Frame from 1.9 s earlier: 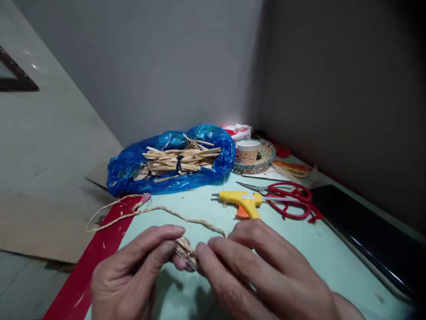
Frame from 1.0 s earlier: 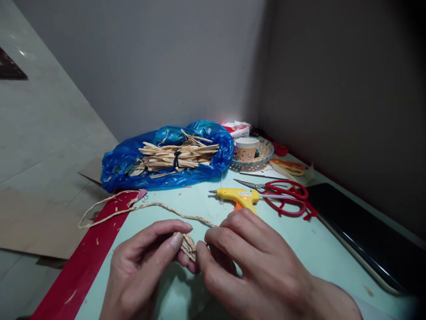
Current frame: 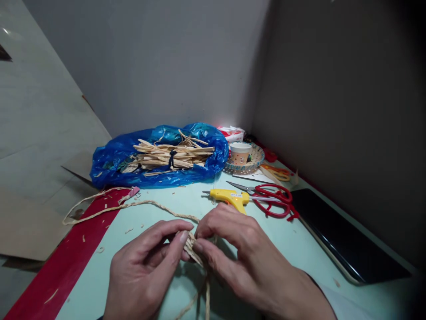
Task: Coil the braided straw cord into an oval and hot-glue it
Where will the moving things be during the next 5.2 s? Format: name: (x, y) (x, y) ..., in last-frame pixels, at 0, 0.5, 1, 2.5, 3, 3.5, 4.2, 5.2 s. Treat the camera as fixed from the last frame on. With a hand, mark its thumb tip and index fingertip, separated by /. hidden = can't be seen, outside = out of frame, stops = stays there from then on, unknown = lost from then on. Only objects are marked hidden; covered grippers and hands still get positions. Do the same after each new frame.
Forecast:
braided straw cord with coiled end: (192, 247) (195, 244) (193, 244) (201, 207) (238, 161) (235, 164) (161, 120) (117, 150)
left hand: (187, 234)/(192, 229) (190, 237)/(199, 232) (192, 236)/(197, 233) (189, 198)/(199, 185) unknown
right hand: (197, 242)/(198, 253) (199, 239)/(199, 250) (197, 237)/(197, 247) (201, 213)/(204, 206) (231, 163)/(231, 156) (229, 163)/(230, 152) (180, 131)/(176, 144) (151, 127)/(148, 151)

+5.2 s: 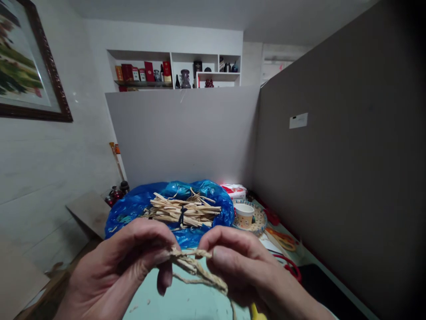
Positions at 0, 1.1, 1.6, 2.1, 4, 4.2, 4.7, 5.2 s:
braided straw cord with coiled end: (192, 263) (196, 265) (200, 253) (203, 252) (204, 248) (204, 241) (204, 253) (208, 256)
right hand: (206, 248)/(201, 258) (229, 266)/(204, 265) (224, 251)/(216, 256) (224, 254)/(216, 259) (215, 255)/(208, 265) (211, 245)/(210, 255) (214, 235)/(207, 249) (209, 254)/(208, 259)

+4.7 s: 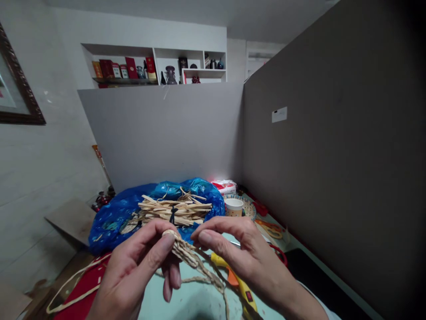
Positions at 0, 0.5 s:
left hand: (179, 231)/(180, 244) (193, 239)/(186, 258)
right hand: (197, 234)/(191, 249) (193, 254)/(192, 259)

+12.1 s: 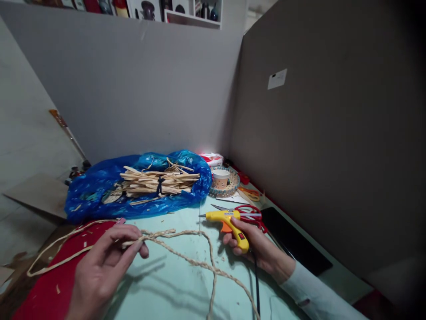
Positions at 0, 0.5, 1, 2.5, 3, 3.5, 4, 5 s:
braided straw cord with coiled end: (149, 237) (154, 257) (164, 264) (177, 275) (177, 275) (175, 266) (173, 261) (172, 262)
left hand: (138, 241)/(136, 238) (144, 251)/(140, 249) (151, 252)/(149, 259) (168, 260)/(174, 265) (169, 255)/(175, 264) (168, 253)/(173, 259) (165, 252)/(170, 256) (166, 253)/(167, 256)
right hand: (224, 220)/(219, 227) (224, 241)/(229, 254) (173, 266)/(173, 256) (194, 271)/(186, 285) (191, 267)/(192, 287) (191, 266)/(183, 272) (191, 265)/(181, 270) (189, 272)/(183, 273)

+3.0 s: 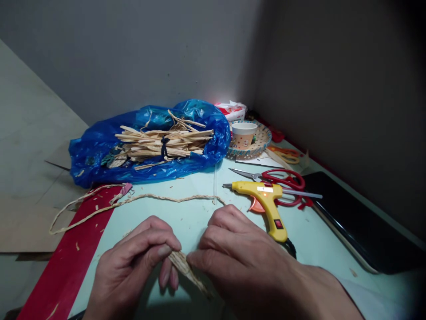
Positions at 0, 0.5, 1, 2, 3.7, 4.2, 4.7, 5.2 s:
braided straw cord with coiled end: (182, 264) (180, 252) (177, 244) (175, 246) (171, 261) (171, 256) stops
left hand: (171, 238)/(179, 251) (170, 234)/(177, 242) (168, 230)/(174, 236) (167, 233)/(171, 234) unknown
right hand: (202, 254)/(204, 278) (202, 252)/(191, 258) (201, 254)/(189, 256) (198, 266)/(191, 263) (213, 256)/(197, 260) (214, 253)/(203, 271) (193, 268)/(189, 256) (192, 259)/(190, 257)

